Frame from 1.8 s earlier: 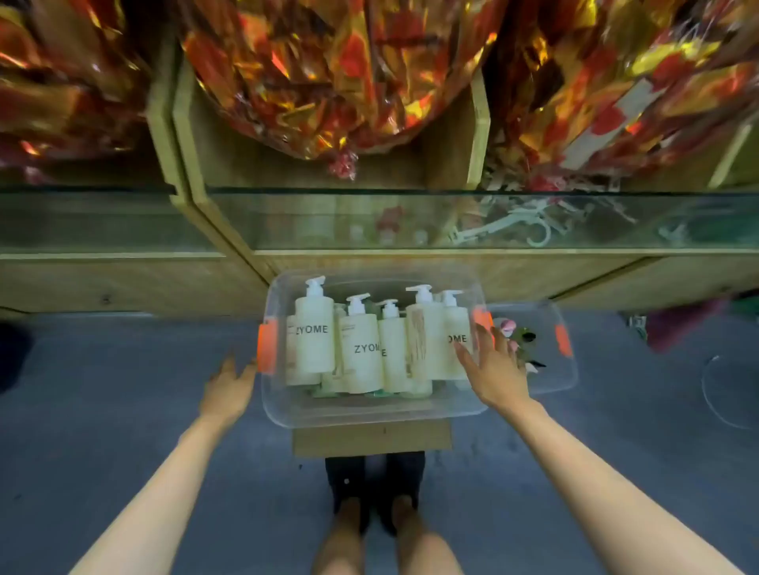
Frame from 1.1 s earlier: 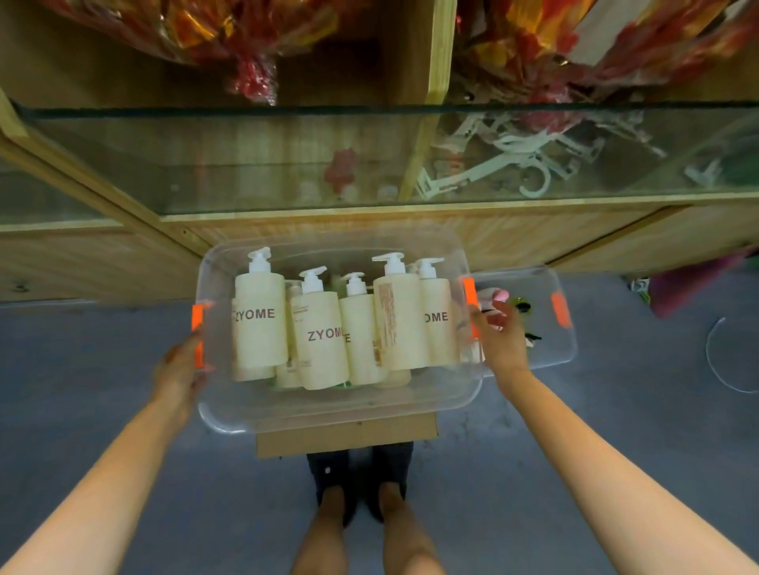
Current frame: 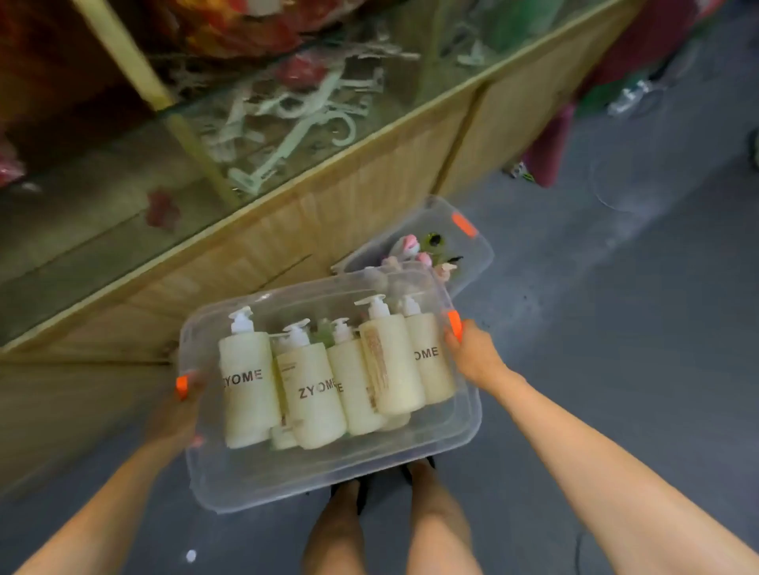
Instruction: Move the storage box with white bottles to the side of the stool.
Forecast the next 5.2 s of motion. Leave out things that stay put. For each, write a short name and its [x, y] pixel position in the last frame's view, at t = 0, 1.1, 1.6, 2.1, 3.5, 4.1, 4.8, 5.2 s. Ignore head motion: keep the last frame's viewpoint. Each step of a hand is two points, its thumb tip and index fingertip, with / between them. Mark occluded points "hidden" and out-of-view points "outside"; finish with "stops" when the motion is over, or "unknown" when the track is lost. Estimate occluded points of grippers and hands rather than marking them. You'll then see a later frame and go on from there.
large clear storage box with white bottles: [330, 385] [609, 409] [679, 371] outside outside outside outside outside
left hand: [202, 378]/[201, 381] [597, 287]/[553, 300] [695, 263]/[668, 273] outside outside outside outside outside
right hand: [447, 329]/[454, 340] outside/[718, 505] outside outside outside outside outside outside

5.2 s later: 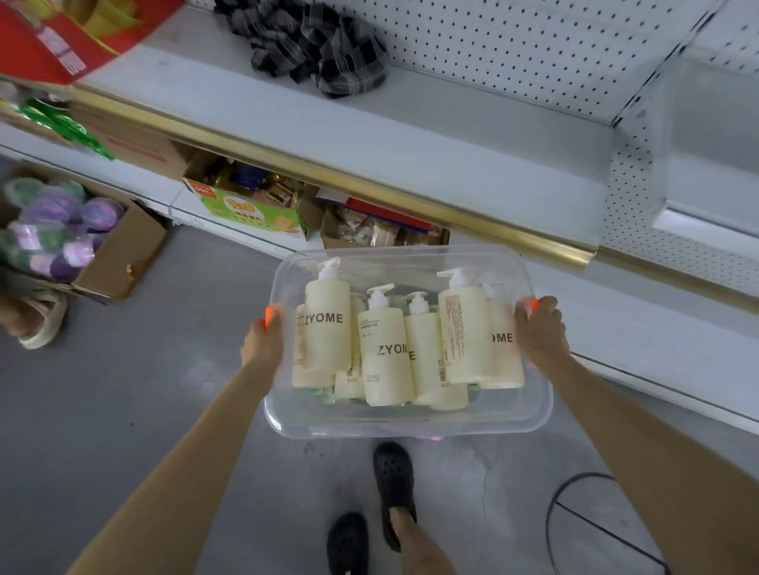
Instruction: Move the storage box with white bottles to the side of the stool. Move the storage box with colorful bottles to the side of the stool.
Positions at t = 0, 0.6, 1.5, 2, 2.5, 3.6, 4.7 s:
left hand: [272, 305]/[276, 325] [232, 309]/[206, 268] [212, 488]/[227, 416] outside outside unknown
right hand: [521, 301]/[538, 309] [420, 334]/[454, 291] outside outside outside unknown

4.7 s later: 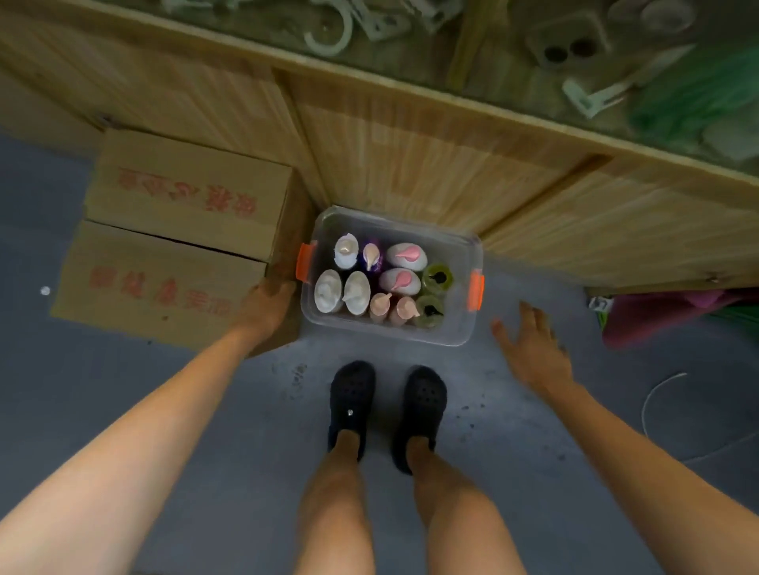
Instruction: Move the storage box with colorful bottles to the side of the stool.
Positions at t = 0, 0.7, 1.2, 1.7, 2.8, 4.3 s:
small clear storage box with colorful bottles: [390, 277] [388, 275] [389, 274] [391, 287] [397, 328] outside
left hand: [291, 277]/[282, 275] [311, 261]/[317, 264] [308, 255]/[308, 259] [315, 272]/[309, 277] [321, 284]/[328, 291] [688, 534]/[648, 519]
right hand: [493, 321]/[524, 301] [461, 301]/[473, 310] [469, 281]/[469, 289] [475, 297]/[478, 296] [495, 331]/[485, 346] outside

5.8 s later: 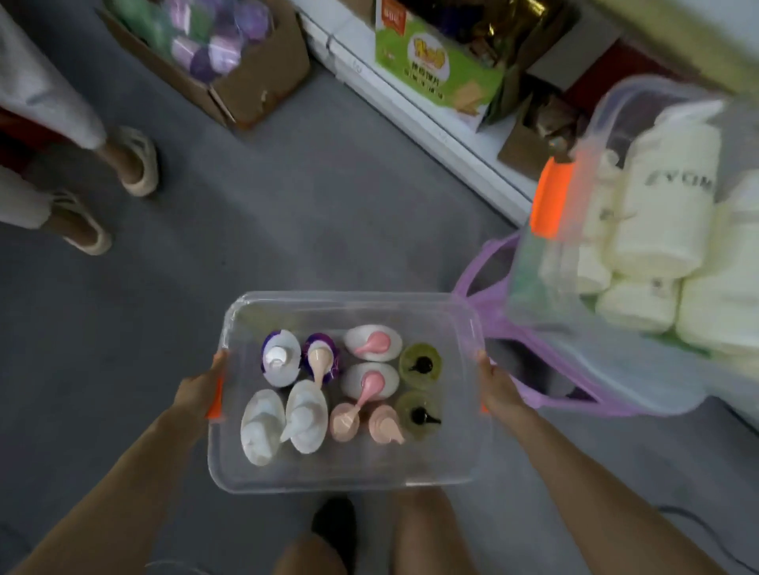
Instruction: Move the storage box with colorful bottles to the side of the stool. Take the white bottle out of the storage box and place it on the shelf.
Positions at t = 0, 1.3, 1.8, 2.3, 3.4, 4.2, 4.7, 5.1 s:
small clear storage box with colorful bottles: [350, 391] [378, 202] [419, 193] [428, 195] [433, 154] stops
white ZYOME pump bottle: [664, 199] [664, 199] [664, 199] [664, 199] [664, 199] [664, 199] [657, 192] outside
left hand: [228, 348]/[229, 380] [327, 121]/[314, 148] [366, 133]/[358, 153] [373, 142]/[369, 157] outside outside [701, 57]/[674, 34] outside/[709, 29]
right hand: [481, 353]/[479, 371] [471, 230]/[457, 248] [495, 208]/[485, 231] [500, 211]/[491, 224] outside [701, 131]/outside [639, 165]/[731, 154] [753, 24]/outside

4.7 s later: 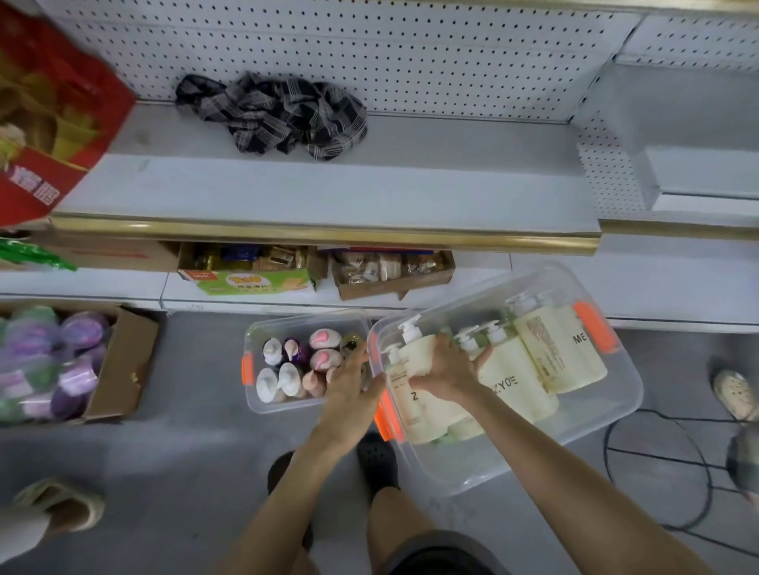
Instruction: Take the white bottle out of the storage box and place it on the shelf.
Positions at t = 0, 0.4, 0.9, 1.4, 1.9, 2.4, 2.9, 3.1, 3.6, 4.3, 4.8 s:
white ZYOME pump bottle: [427, 373] [420, 350] [362, 370] [340, 363] [309, 351] [79, 226] outside outside outside outside outside
white ZYOME pump bottle: [517, 382] [517, 382] [517, 382] [496, 399] [473, 400] [339, 283] outside outside outside outside outside
left hand: [386, 369]/[370, 339] [422, 393]/[381, 336] [388, 389]/[379, 368] [372, 380]/[358, 364] [339, 368]/[331, 349] [122, 250]/[111, 215] outside unknown
right hand: [407, 378]/[443, 328] [394, 354]/[419, 312] [441, 315]/[428, 324] [472, 411]/[510, 372] [447, 423]/[483, 392] [342, 259]/[320, 271] outside unknown

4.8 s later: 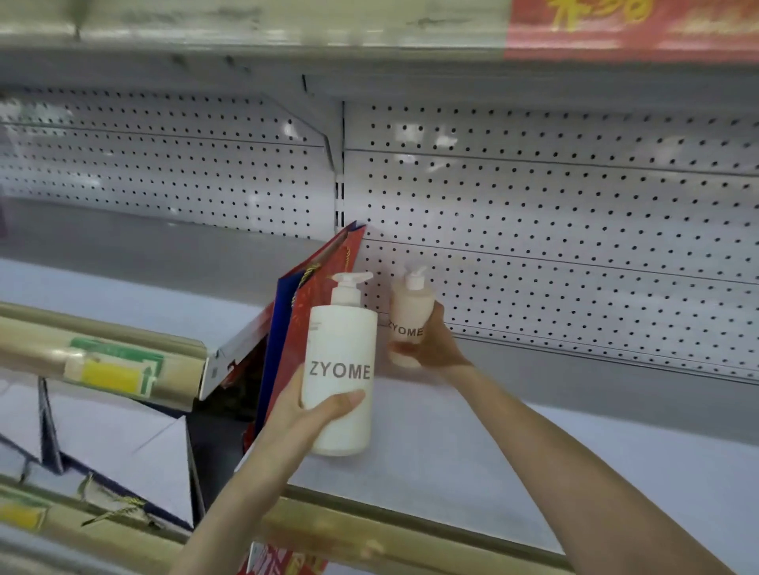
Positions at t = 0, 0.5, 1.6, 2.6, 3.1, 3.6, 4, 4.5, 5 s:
white ZYOME pump bottle: [339, 377] [416, 379] [466, 330] [459, 327] [459, 327] [459, 327] [459, 327] hidden hidden
white ZYOME pump bottle: [409, 324] [409, 306] [409, 318] [410, 322] [410, 322] [410, 322] [410, 322] hidden hidden
left hand: [357, 403]/[347, 358] [426, 417]/[403, 348] [426, 338]/[390, 299] [431, 369]/[412, 312] outside/[460, 463] outside outside outside outside
right hand: [390, 347]/[423, 305] [486, 318]/[429, 330] [437, 354]/[467, 319] [578, 384]/[599, 341] outside outside outside outside outside

